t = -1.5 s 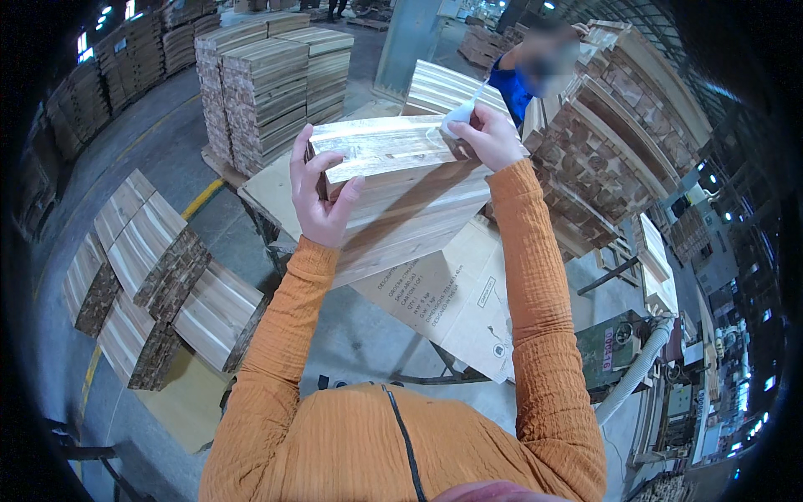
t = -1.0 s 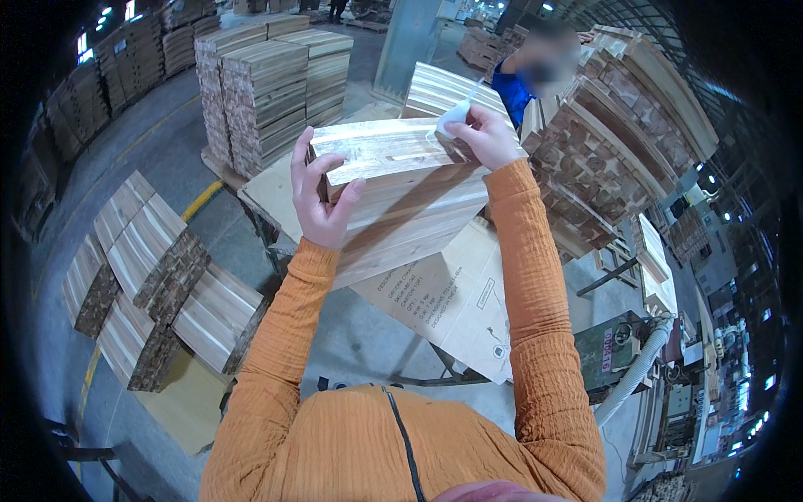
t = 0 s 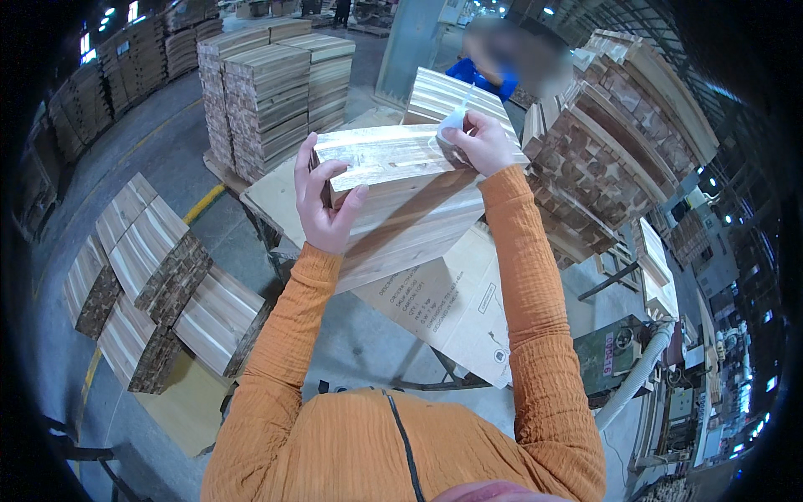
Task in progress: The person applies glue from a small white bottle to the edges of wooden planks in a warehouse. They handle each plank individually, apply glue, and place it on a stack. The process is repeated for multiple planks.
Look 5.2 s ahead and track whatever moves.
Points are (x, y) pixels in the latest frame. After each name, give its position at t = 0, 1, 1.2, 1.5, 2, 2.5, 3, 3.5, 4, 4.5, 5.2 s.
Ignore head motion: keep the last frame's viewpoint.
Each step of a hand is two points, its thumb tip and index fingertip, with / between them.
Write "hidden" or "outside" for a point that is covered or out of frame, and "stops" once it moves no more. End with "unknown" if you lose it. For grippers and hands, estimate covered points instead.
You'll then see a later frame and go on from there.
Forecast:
bundle of wooden planks: (404, 202) (406, 202) (414, 197) (414, 197) (421, 198) (413, 201) (381, 206) (399, 202) stops
small white glue bottle: (453, 123) (479, 106) (472, 104) (469, 103) (476, 104) (471, 102) (449, 97) (472, 100) (472, 102) (474, 103) (481, 107)
left hand: (364, 187)/(347, 165) (343, 185)/(339, 166) (352, 138)/(358, 118) (433, 157)/(431, 117) (437, 160)/(437, 128) (438, 163)/(430, 128) (450, 118)/(412, 121) (443, 117)/(418, 126) (440, 121)/(421, 130) (441, 133)/(418, 136) (320, 48)/(323, 53)
right hand: (449, 130)/(450, 126) (466, 108)/(467, 107) (460, 107)/(463, 108) (459, 107)/(461, 107) (462, 105)/(463, 109) (461, 106)/(465, 107) (462, 105)/(463, 108) (460, 105)/(462, 106) (463, 105)/(463, 107) (464, 106)/(464, 110) (470, 109)/(471, 110)

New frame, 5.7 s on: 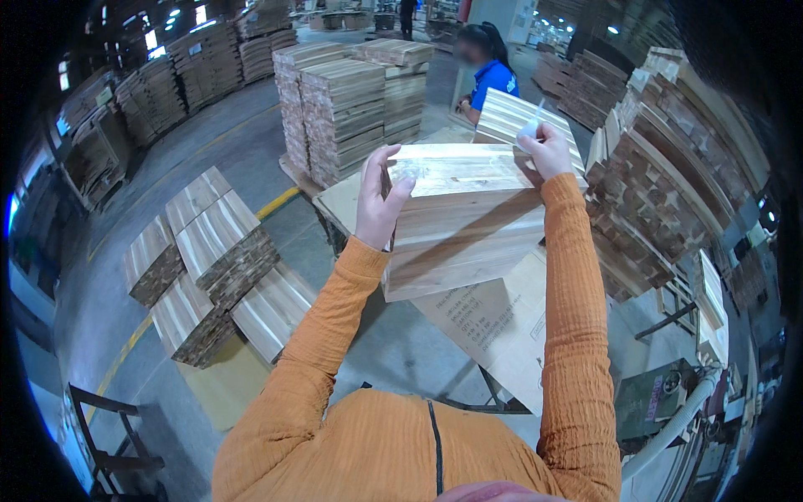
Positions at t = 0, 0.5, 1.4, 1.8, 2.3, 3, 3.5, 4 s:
bundle of wooden planks: (462, 217) (470, 212) (475, 216) (482, 224) (508, 269) (496, 310) (474, 351) (404, 358)
small white glue bottle: (528, 131) (557, 162) (566, 399) stops
left hand: (406, 183)/(396, 152) (408, 182)/(405, 165) (406, 194)/(399, 164) (411, 219)/(412, 188) (430, 302)/(404, 245) (371, 311)/(367, 292) (401, 337)/(423, 338) (332, 379)/(348, 375)
right hand: (519, 136)/(523, 136) (553, 170)/(558, 165) (560, 394)/(567, 395) (558, 396)/(567, 394) (549, 388)/(544, 394) (619, 310)/(594, 293) (589, 376)/(571, 365) (531, 361)/(519, 354)

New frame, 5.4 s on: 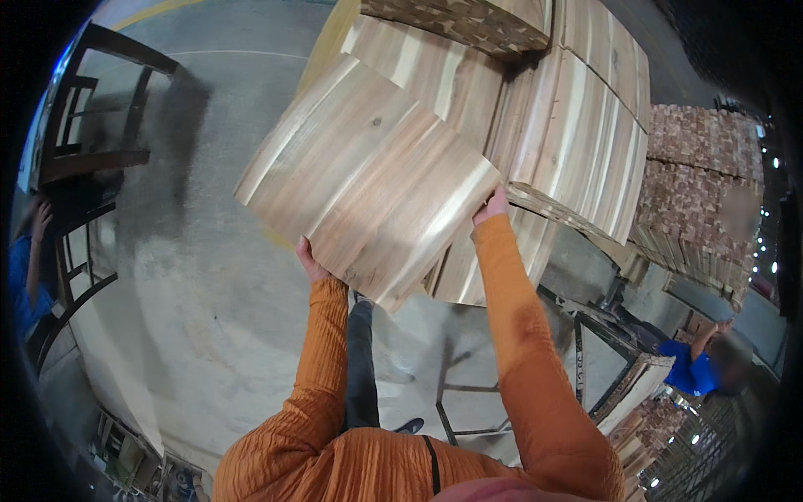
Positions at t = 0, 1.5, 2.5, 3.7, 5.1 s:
bundle of wooden planks: (370, 179) (468, 138) stops
left hand: (300, 236)/(319, 219) (331, 265)/(351, 249) (541, 415)/(538, 411) (686, 408)/(687, 393) (687, 399)/(680, 400)
right hand: (493, 179)/(478, 174) (485, 369)/(475, 374) (514, 441)/(509, 439) (624, 472)/(616, 471) (601, 485)/(600, 483)

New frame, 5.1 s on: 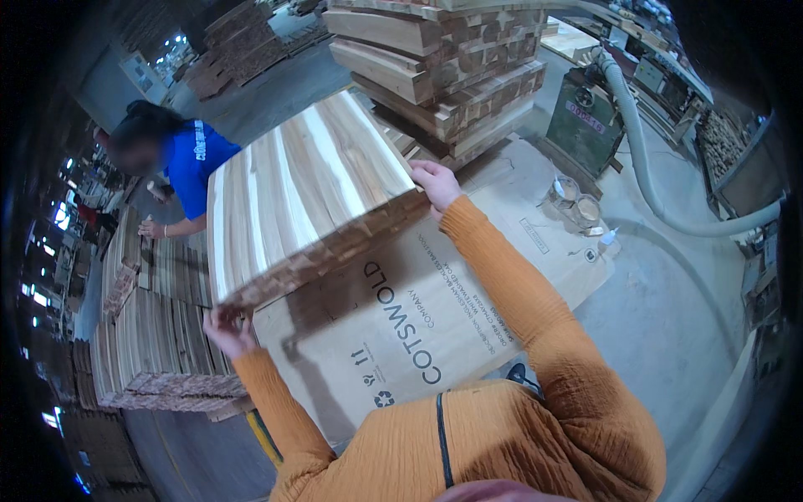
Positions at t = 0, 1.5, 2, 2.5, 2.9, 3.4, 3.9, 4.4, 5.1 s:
bundle of pale-striped wooden planks: (314, 207) (480, 428) (570, 412) (454, 378) (472, 371) (491, 334) (652, 302) (671, 291) (636, 348)
left hand: (204, 314)/(220, 306) outside outside outside (246, 458)/(235, 399) (461, 484)/(343, 471) (611, 425)/(540, 494) (632, 407)/(581, 466) (578, 407)/(506, 476)
right hand: (410, 174)/(406, 163) (488, 304)/(477, 312) (614, 392)/(606, 355) (627, 368)/(592, 264) (636, 324)/(585, 237) (578, 170)/(543, 170) (550, 147)/(533, 155) (572, 210)/(568, 207) (568, 169)/(566, 165)

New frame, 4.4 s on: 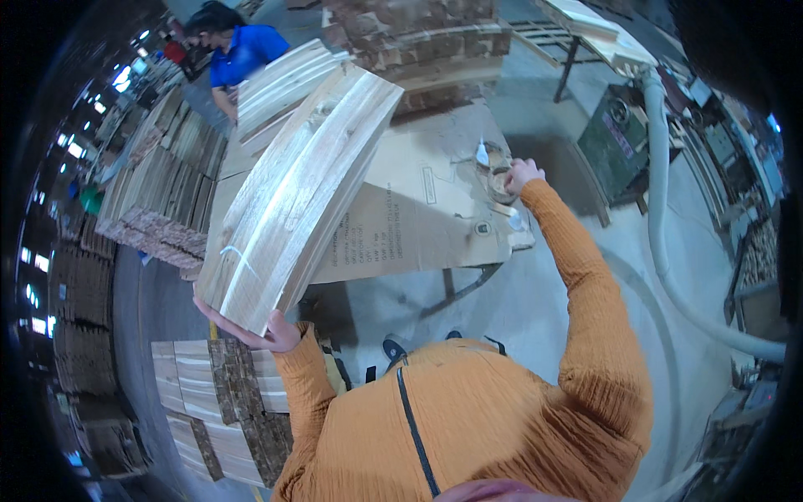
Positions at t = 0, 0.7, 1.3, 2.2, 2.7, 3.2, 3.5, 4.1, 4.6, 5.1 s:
small white glue bottle: (516, 222) (516, 222) hidden hidden hidden hidden hidden (518, 221) (453, 150) (189, 176)
bundle of pale-striped wooden planks: (301, 201) (256, 204) (251, 214) (254, 218) (256, 214) (256, 213) (263, 207) (271, 203) (257, 220) (251, 221)
left hand: (270, 317)/(199, 298) (233, 263)/(179, 261) (241, 266)/(180, 271) (251, 269)/(182, 274) (251, 270)/(185, 274) (248, 269)/(183, 275) (243, 268)/(180, 271) (201, 270)/(166, 267) (252, 276)/(185, 281) (246, 262)/(183, 268)
right hand: (510, 191)/(508, 187) (495, 135)/(498, 132) (200, 228)/(200, 220) (227, 253)/(210, 238) (228, 270)/(208, 242) (233, 265)/(218, 241) (408, 180)/(397, 175) (515, 223)/(524, 209) (459, 149)/(457, 144) (198, 147)/(202, 148)

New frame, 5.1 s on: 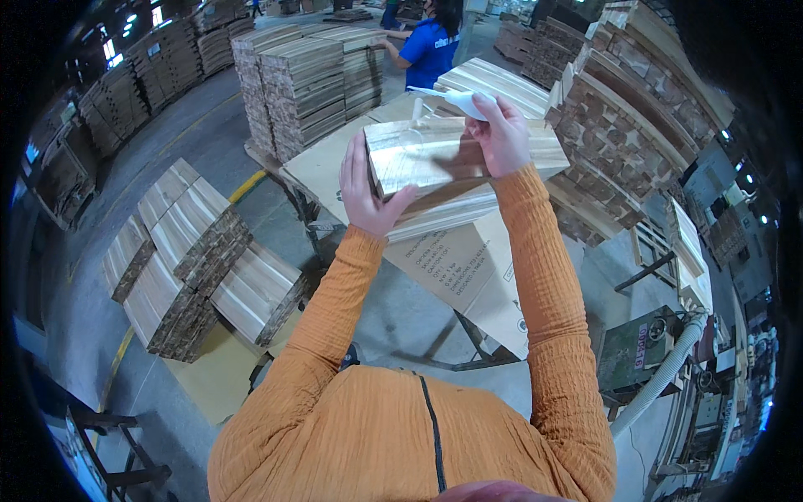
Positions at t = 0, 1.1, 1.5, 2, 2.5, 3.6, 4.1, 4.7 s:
small white glue bottle: (467, 103) (436, 91) (436, 91) (435, 92) stops
bundle of pale-striped wooden planks: (452, 169) (439, 161) stops
right hand: (479, 95)/(472, 97) (441, 73)/(442, 88) stops

